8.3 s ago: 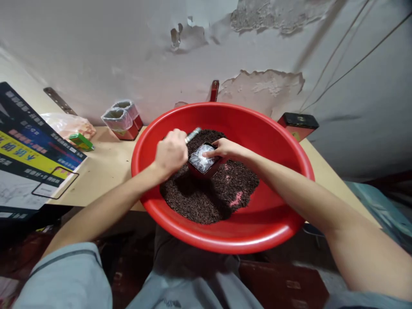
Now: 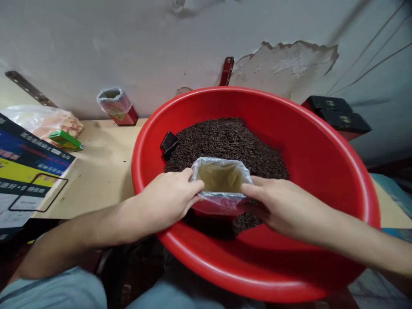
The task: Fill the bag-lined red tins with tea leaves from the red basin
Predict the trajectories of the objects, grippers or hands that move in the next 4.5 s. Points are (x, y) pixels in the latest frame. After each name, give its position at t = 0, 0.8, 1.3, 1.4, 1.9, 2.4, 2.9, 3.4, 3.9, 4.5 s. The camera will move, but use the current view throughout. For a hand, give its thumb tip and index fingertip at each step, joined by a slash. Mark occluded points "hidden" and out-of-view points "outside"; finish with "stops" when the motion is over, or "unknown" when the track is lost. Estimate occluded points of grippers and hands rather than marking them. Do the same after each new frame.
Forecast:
left hand: (196, 198)/(194, 198) (207, 150)/(200, 152) (206, 147)/(202, 153) (203, 146)/(204, 149) (203, 146)/(201, 153) (203, 147)/(202, 152) (203, 148)/(201, 153) (203, 148)/(201, 154) (208, 149)/(199, 157) (200, 150)/(199, 154)

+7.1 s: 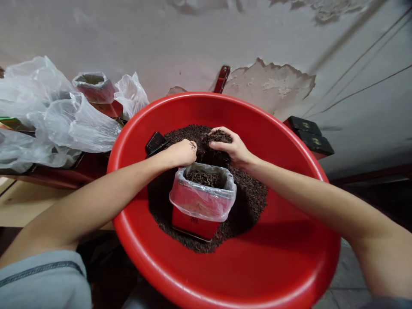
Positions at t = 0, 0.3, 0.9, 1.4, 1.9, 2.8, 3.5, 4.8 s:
red tea tin: (201, 203) (201, 203) (201, 203) (201, 203) (201, 203) (201, 203) (201, 207) (208, 188)
left hand: (191, 152)/(192, 156) (191, 156)/(191, 160) (190, 156)/(190, 160) (192, 156)/(192, 160) (193, 154)/(192, 159) (191, 155)/(192, 160) (190, 214)/(201, 160) (195, 212)/(203, 159)
right hand: (207, 146)/(208, 137) (224, 143)/(206, 148) (203, 143)/(203, 146) (213, 152)/(211, 145) (222, 132)/(216, 137) unknown

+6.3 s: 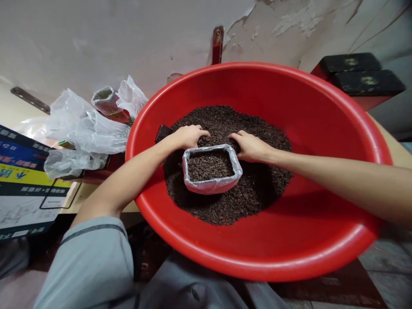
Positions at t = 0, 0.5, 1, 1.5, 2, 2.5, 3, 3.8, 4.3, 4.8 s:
red tea tin: (211, 170) (211, 170) (211, 170) (211, 170) (209, 176) (213, 181) (216, 170) (205, 206) stops
clear plastic liner bag: (211, 168) (211, 168) (211, 168) (211, 168) (210, 177) (215, 183) (217, 173) (211, 143) (215, 154) (207, 165)
left hand: (200, 150)/(209, 137) (208, 144)/(220, 123) (204, 146)/(209, 133) (183, 139)/(187, 125) (213, 186)/(204, 143) (214, 188)/(212, 142) (221, 197)/(225, 157) (177, 146)/(176, 126) (201, 163)/(202, 156) (201, 170)/(205, 170)
right hand: (231, 158)/(225, 140) (225, 129)/(230, 108) (214, 124)/(218, 102) (185, 154)/(182, 127) (214, 197)/(202, 149) (224, 189)/(206, 140) (230, 183)/(213, 137) (252, 121)/(251, 104) unknown

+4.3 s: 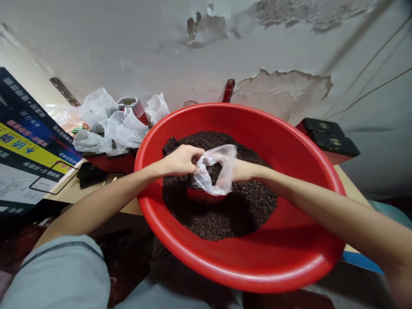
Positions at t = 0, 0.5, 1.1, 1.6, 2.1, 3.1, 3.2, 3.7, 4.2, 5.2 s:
red tea tin: (207, 187) (207, 187) (207, 187) (207, 187) (207, 187) (211, 222) (212, 218) (211, 190) (207, 209) (211, 195)
clear plastic liner bag: (216, 169) (207, 177) (213, 164) (213, 170) (216, 186) (202, 213) (206, 205) (205, 157) (211, 199) (215, 184)
left hand: (204, 173)/(205, 168) (204, 178)/(207, 179) (214, 175)/(214, 144) (204, 164)/(209, 165) (217, 177)/(230, 174) (211, 169)/(216, 163) (210, 167)/(215, 160) (212, 198)/(205, 157) (210, 162)/(220, 153) unknown

